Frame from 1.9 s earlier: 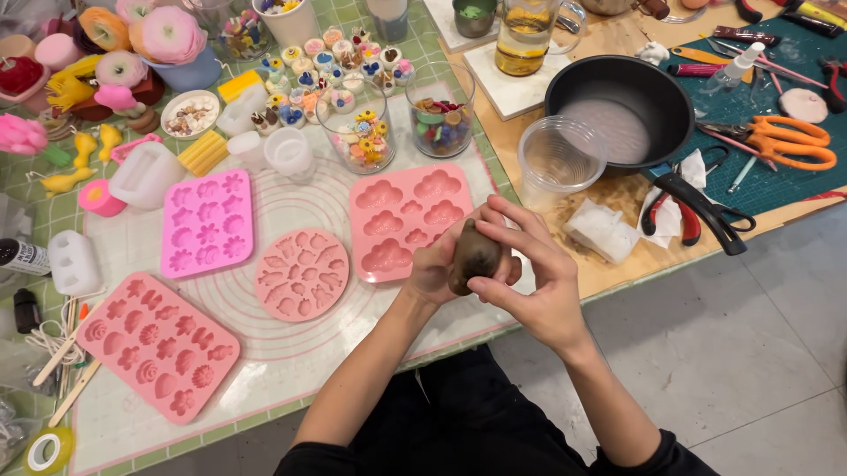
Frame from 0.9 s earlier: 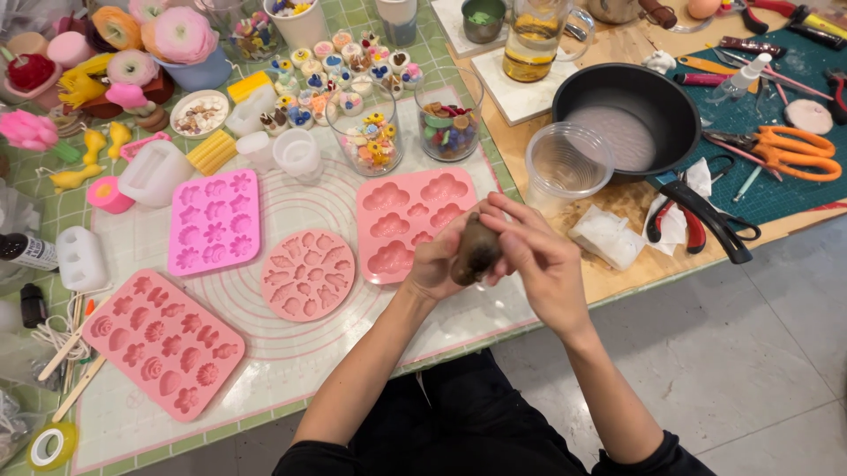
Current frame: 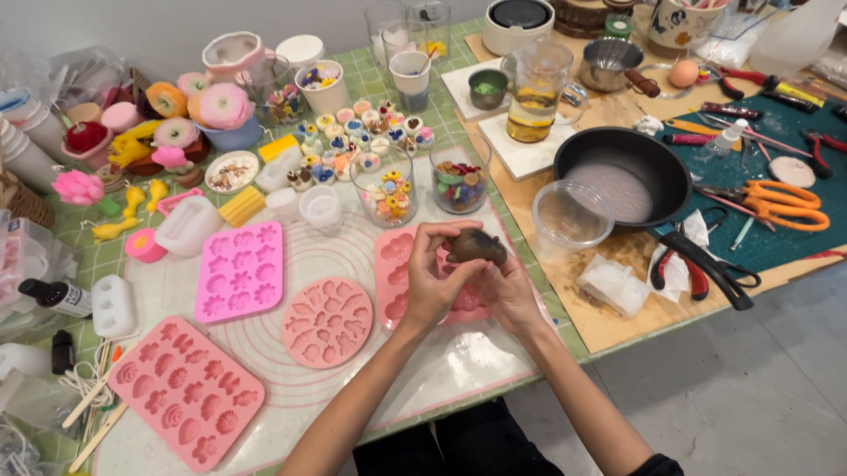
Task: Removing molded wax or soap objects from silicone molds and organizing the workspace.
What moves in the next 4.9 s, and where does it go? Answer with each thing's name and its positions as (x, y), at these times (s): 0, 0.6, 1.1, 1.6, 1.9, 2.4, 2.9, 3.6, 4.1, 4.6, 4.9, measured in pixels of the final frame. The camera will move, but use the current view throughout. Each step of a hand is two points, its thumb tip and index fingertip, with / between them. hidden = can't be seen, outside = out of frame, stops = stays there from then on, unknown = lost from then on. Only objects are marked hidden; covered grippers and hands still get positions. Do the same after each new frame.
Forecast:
dark brown wax figurine: (475, 247) (492, 260) (494, 265) (489, 269) (488, 268) (487, 268) (485, 270) (389, 244) (287, 259) (299, 252) (308, 253)
left hand: (483, 263)/(456, 235) (468, 268)/(468, 242) (464, 265)/(471, 248) (448, 265)/(472, 248) (447, 274)/(477, 260) (455, 287)/(485, 277) (502, 309)/(466, 230) (409, 272)/(367, 196) (306, 281)/(276, 220) (314, 272)/(284, 217) (289, 269)/(252, 231)
right hand: (491, 264)/(472, 243) (471, 274)/(490, 242) (472, 274)/(493, 246) (467, 275)/(496, 250) (469, 274)/(497, 249) (470, 276)/(495, 250) (467, 280)/(500, 247) (444, 292)/(479, 236) (461, 283)/(474, 249) (468, 285)/(460, 285) (557, 292)/(556, 282)

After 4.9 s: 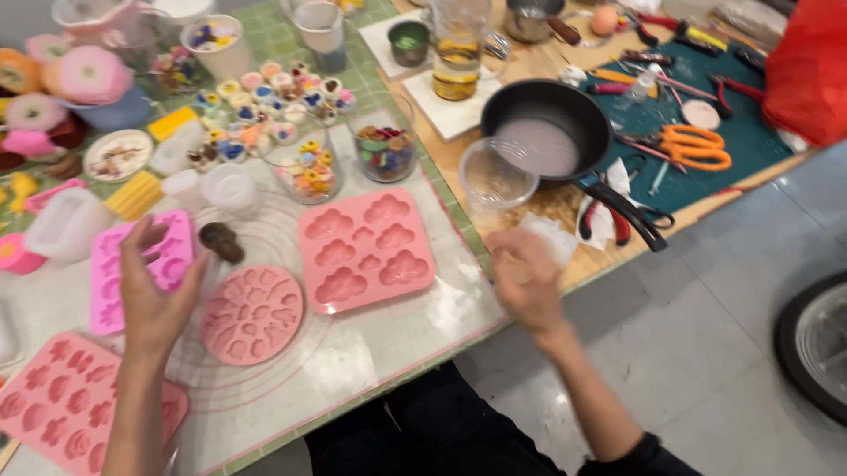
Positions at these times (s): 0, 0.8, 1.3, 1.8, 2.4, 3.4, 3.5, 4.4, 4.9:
translucent white silicone figurine mold: (549, 241) (561, 229) (554, 236) (568, 231) (574, 230) (569, 226) (569, 226) (566, 237) (573, 236)
left hand: (205, 259)/(150, 220) (468, 273)/(469, 252) (547, 238)/(531, 239) (544, 228)/(539, 219) (569, 258)/(563, 257) (532, 231)/(522, 230) (520, 229)/(523, 222) (551, 242)/(552, 241) (523, 236)/(529, 224)
right hand: (497, 253)/(495, 242) (577, 230)/(571, 213) (568, 243)/(570, 219) (588, 234)/(575, 221) (588, 248)/(571, 252) (598, 234)/(581, 230) (597, 234)/(580, 226) (576, 245)/(568, 240) (595, 245)/(588, 229)

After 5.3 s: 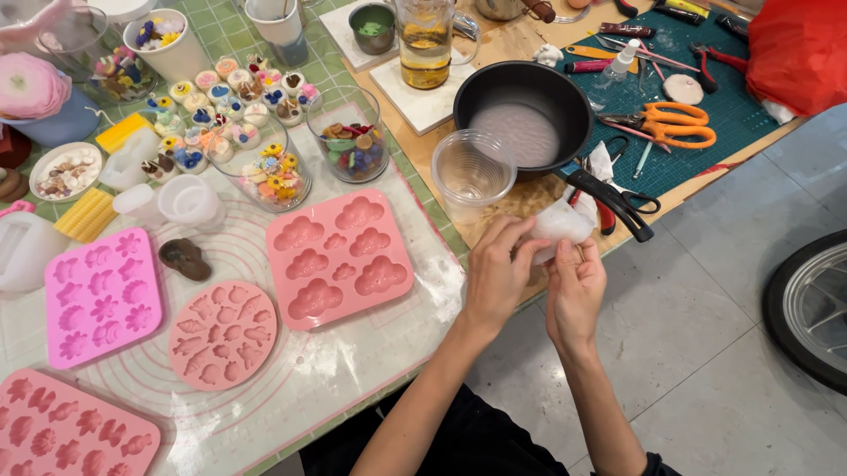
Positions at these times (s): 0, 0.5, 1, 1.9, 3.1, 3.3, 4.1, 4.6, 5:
left hand: (542, 239)/(532, 217) (535, 242)/(529, 239) (491, 222)/(496, 228) (508, 221)/(516, 216) (529, 233)/(528, 237) (524, 233)/(531, 228) (545, 239)/(525, 223) (536, 240)/(529, 227) (505, 223)/(508, 229)
right hand: (566, 240)/(563, 227) (559, 249)/(559, 239) (568, 245)/(567, 229) (560, 242)/(560, 229) (576, 239)/(568, 233) (583, 238)/(570, 228) (567, 238)/(575, 214) (576, 236)/(588, 213) (581, 237)/(582, 213)

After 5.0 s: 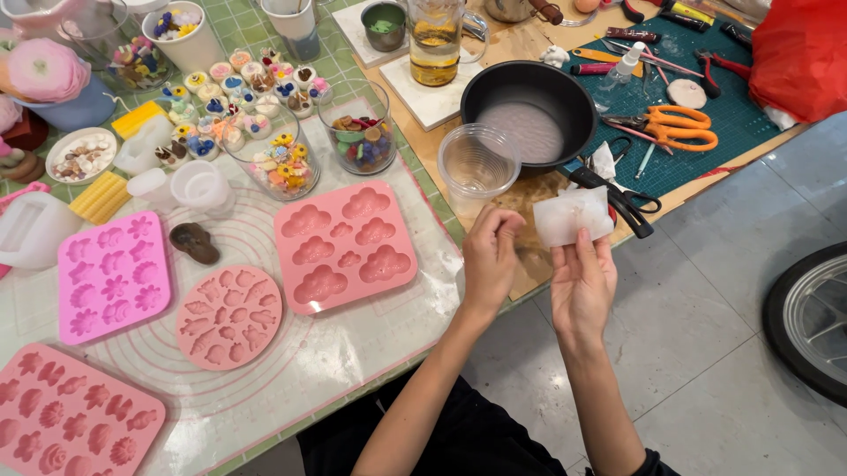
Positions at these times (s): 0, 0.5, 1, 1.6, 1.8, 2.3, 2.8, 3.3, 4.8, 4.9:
translucent white silicone figurine mold: (573, 217) (571, 217) (566, 216) (569, 218) (564, 219) (561, 216) (571, 227) (574, 224) (576, 244) (574, 246)
left hand: (513, 217)/(517, 224) (520, 225)/(517, 225) (536, 244)/(535, 240) (537, 228)/(527, 229) (531, 229)/(525, 232) (520, 225)/(515, 220) (537, 230)/(537, 209) (554, 239)/(549, 220) (558, 250)/(559, 244) (554, 255)/(561, 246)
right hand: (588, 233)/(589, 210) (581, 236)/(589, 211) (577, 237)/(584, 214) (589, 239)/(587, 208) (565, 240)/(580, 209) (559, 241)/(567, 210) (573, 244)/(581, 208) (558, 249)/(579, 213) (585, 250)/(584, 232) (584, 252)/(583, 234)

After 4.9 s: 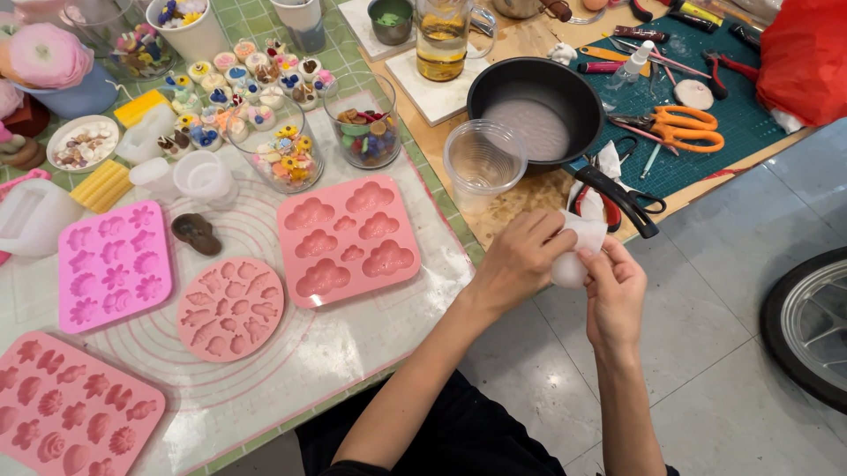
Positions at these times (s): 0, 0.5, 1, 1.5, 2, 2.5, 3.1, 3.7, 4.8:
translucent white silicone figurine mold: (577, 246) (570, 251) (569, 243) (557, 244) (558, 237) (562, 241) (554, 238) (554, 239) (561, 225)
left hand: (557, 254)/(565, 245) (561, 234)/(552, 236) (542, 220)/(539, 198) (543, 230)/(540, 229) (545, 222)/(542, 224) (562, 237)/(561, 227) (521, 207)/(519, 214) (545, 247)/(537, 241) (540, 249)/(527, 237)
right hand: (587, 252)/(586, 234) (581, 246)/(572, 236) (583, 254)/(579, 247) (564, 250)/(562, 233) (566, 250)/(566, 232) (558, 256)/(559, 232) (564, 256)/(566, 234) (553, 251)/(556, 236) (566, 253)/(568, 240)

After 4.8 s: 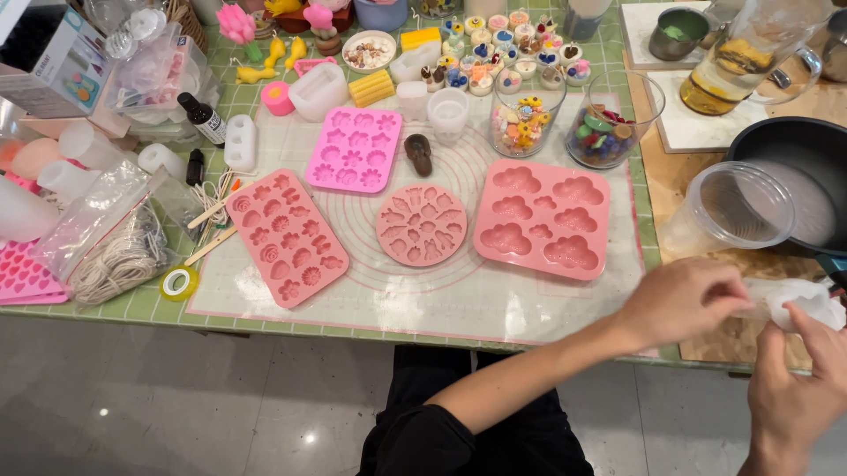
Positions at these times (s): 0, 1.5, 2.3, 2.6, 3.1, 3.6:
translucent white silicone figurine mold: (794, 303) (784, 278) hidden hidden hidden hidden
bright magenta silicone flower mold: (355, 149) (355, 149) (367, 146) (360, 142) (355, 129) (353, 129)
left hand: (754, 314)/(739, 296) (584, 246)/(572, 248) (332, 149)/(318, 128) (330, 155)/(327, 142) (329, 142)/(328, 128) (330, 134)/(328, 121)
right hand: (778, 335)/(790, 323) (773, 312)/(775, 307) (432, 210)/(427, 194) (440, 209)/(436, 187) (443, 206)/(437, 181) (441, 204)/(435, 181)

